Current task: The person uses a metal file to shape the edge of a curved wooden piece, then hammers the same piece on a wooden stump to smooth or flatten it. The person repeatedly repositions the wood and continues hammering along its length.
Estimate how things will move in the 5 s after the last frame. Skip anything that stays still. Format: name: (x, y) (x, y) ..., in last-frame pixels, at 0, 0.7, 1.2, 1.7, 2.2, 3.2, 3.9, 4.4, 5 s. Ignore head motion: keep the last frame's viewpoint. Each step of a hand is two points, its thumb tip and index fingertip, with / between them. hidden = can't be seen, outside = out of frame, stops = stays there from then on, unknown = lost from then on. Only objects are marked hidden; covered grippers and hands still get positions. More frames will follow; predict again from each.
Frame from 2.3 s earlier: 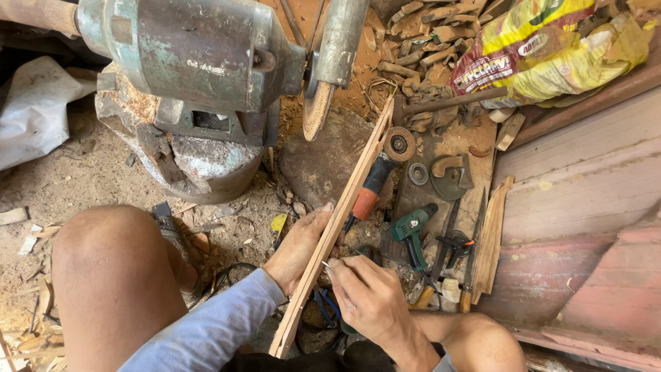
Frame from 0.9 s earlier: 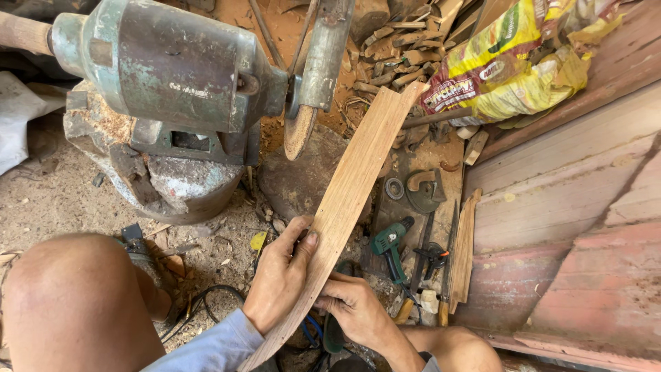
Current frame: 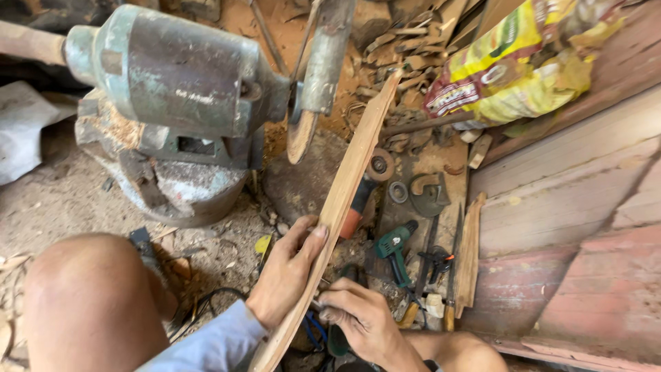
curved wooden sheath: (333, 219) (323, 259) (322, 260) (323, 267) (328, 254) (330, 251) (331, 252) (322, 251) (329, 264)
thin bent metal wire: (318, 304) (356, 272) (360, 271) (365, 277) hidden hidden hidden hidden hidden
left hand: (320, 234)/(322, 228) (322, 238)/(331, 249) (320, 239)/(328, 249) (322, 246)/(331, 269) (324, 240)/(335, 251) (325, 245)/(335, 257) (328, 244)/(329, 254) (331, 243)/(326, 235) (336, 248)/(337, 254)
right hand: (322, 309)/(319, 298) (331, 302)/(327, 301) (327, 316)/(325, 305) (330, 318)/(325, 308) (329, 307)/(327, 305) (335, 312)/(329, 315) (325, 312)/(317, 319) (330, 310)/(318, 303) (331, 313)/(319, 313)

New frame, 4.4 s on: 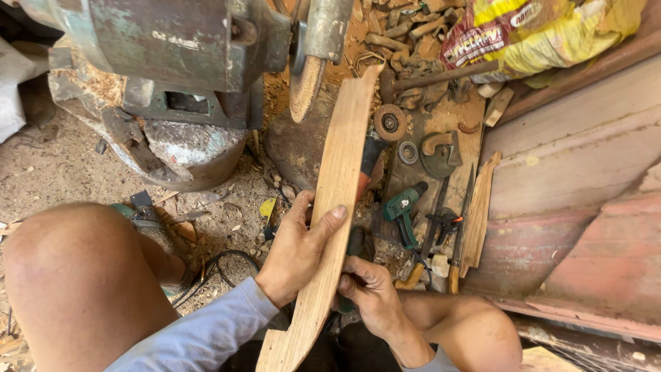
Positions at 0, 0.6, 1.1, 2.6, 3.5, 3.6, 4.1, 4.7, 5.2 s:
curved wooden sheath: (330, 219) (338, 232) (339, 201) (380, 153) (345, 187) (338, 191) (336, 191) (337, 178) (362, 157)
blue-handled pliers: (324, 285) (324, 285) (324, 285) (360, 255) (369, 251) (368, 258) (374, 260) (349, 289) (361, 292)
left hand: (342, 211)/(334, 201) (346, 216)/(346, 221) (337, 210)/(328, 190) (340, 230)/(332, 191) (341, 193)/(335, 173) (334, 182)/(325, 167) (325, 184)/(338, 183) (350, 191)/(333, 179) (372, 204)/(370, 206)
right hand: (338, 279)/(325, 271) (339, 281)/(326, 281) (320, 257)/(315, 250) (351, 268)/(364, 281) (355, 266)/(363, 255) (358, 273)/(372, 259) (358, 275)/(363, 273) (337, 304)/(340, 301) (347, 306)/(360, 297)

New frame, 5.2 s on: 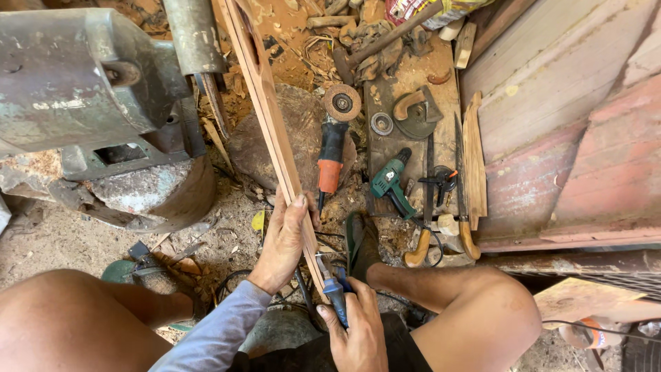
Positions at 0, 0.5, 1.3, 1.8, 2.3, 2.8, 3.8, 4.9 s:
curved wooden sheath: (279, 155) (283, 154) (276, 170) (268, 190) (259, 199) (237, 215) (327, 180) (270, 221)
thin bent metal wire: hidden hidden hidden hidden hidden (292, 226) hidden (272, 251)
blue-handled pliers: (333, 287) (333, 292) (310, 270) (322, 286) stops
left hand: (302, 200)/(311, 200) (303, 201)/(315, 201) (287, 206)/(255, 185) (243, 212)/(267, 201) (228, 214)/(266, 221) (217, 203)/(240, 193) (324, 272)/(324, 258) (246, 205)/(282, 194)
right hand: (321, 306)/(337, 291) (320, 310)/(336, 293) (304, 280)/(312, 294) (269, 278)/(271, 261) (249, 281)/(245, 274) (297, 234)/(298, 239) (310, 234)/(300, 234) (278, 261)/(277, 252)

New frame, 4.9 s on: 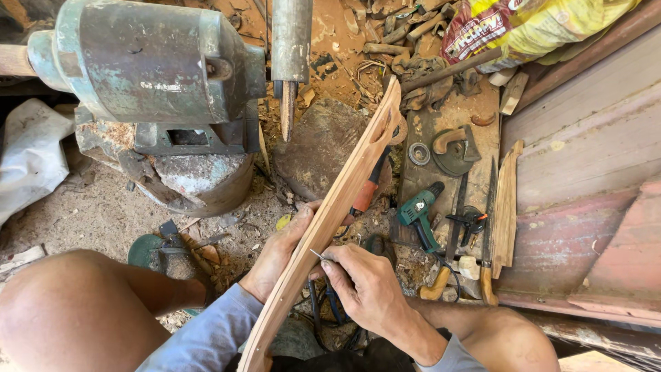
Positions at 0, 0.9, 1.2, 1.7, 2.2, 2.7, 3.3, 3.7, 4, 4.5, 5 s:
curved wooden sheath: (322, 227) (327, 240) (331, 215) (329, 231) (333, 232) (342, 222) (339, 215) (317, 210) (313, 214) (318, 233) (310, 222)
thin bent metal wire: (321, 256) (369, 250) (323, 319) (328, 269) (330, 278) (330, 277) (331, 276) (331, 275) (323, 305) (325, 311) (326, 318)
left hand: (304, 208)/(336, 203) (319, 227)/(339, 223) (313, 221)/(330, 206) (316, 222)/(333, 210) (323, 225)/(342, 224) (328, 231)/(345, 223) (322, 235)/(333, 218) (305, 216)/(322, 209) (304, 218)/(313, 208) (307, 224)/(322, 233) (301, 219)/(316, 221)
right hand: (326, 267)/(325, 258) (334, 272)/(333, 269) (330, 259)/(324, 269) (332, 271)/(346, 284) (330, 282)/(348, 294) (334, 295)/(354, 308) (331, 298)/(335, 308) (344, 284)/(323, 291) (330, 285)/(324, 274) (334, 283)/(324, 269) (330, 285)/(327, 273)

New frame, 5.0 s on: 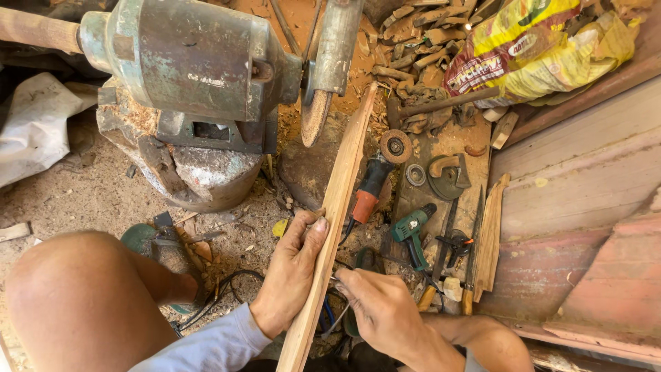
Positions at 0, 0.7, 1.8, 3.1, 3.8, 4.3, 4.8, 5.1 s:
curved wooden sheath: (330, 227) (351, 209) (332, 216) (183, 203) (181, 211) (189, 219) (302, 169) (272, 177)
thin bent metal wire: (337, 320) (363, 347) (335, 329) (348, 211) (345, 222) (324, 230) hidden hidden
blue-handled pliers: (327, 311) (327, 311) (327, 311) (344, 263) (341, 258) (324, 268) (311, 281) (321, 286)
left hand: (324, 223)/(334, 227) (331, 239)/(336, 215) (342, 250)/(315, 207) (262, 212)/(243, 167) (273, 219)/(255, 179) (294, 225)/(285, 205) (290, 231)/(278, 198) (261, 221)/(271, 202)
right hand: (343, 289)/(341, 278) (335, 297)/(328, 297) (340, 289)/(330, 281) (331, 289)/(352, 271) (335, 282)/(350, 268) (309, 283)/(320, 281) (301, 296)/(312, 308) (295, 279)/(300, 272)

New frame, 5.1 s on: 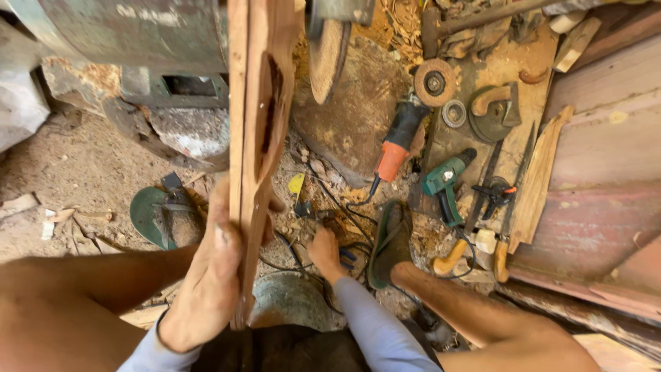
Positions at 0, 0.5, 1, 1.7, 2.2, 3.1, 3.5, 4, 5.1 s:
curved wooden sheath: (254, 155) (223, 155) (254, 191) (278, 221) (287, 223) (313, 208) (334, 229) (348, 241) (354, 245)
thin bent metal wire: hidden hidden hidden (293, 300) (298, 352) (338, 363) (347, 358) (344, 322) (348, 313)
left hand: (242, 226)/(259, 187) (173, 194)/(259, 198) (214, 190)/(265, 160) (236, 220)/(291, 189) (247, 217)/(300, 189) (286, 221)/(319, 201) (311, 245)/(333, 212) (321, 250)/(358, 231) (333, 258)/(351, 231)
right hand: (309, 238)/(315, 230) (298, 235)/(301, 232) (310, 230)/(303, 232) (325, 298)/(310, 280) (306, 303)/(310, 293) (310, 295)/(313, 303) (329, 301)/(324, 310) (344, 339)/(336, 342) (359, 316)/(355, 311)

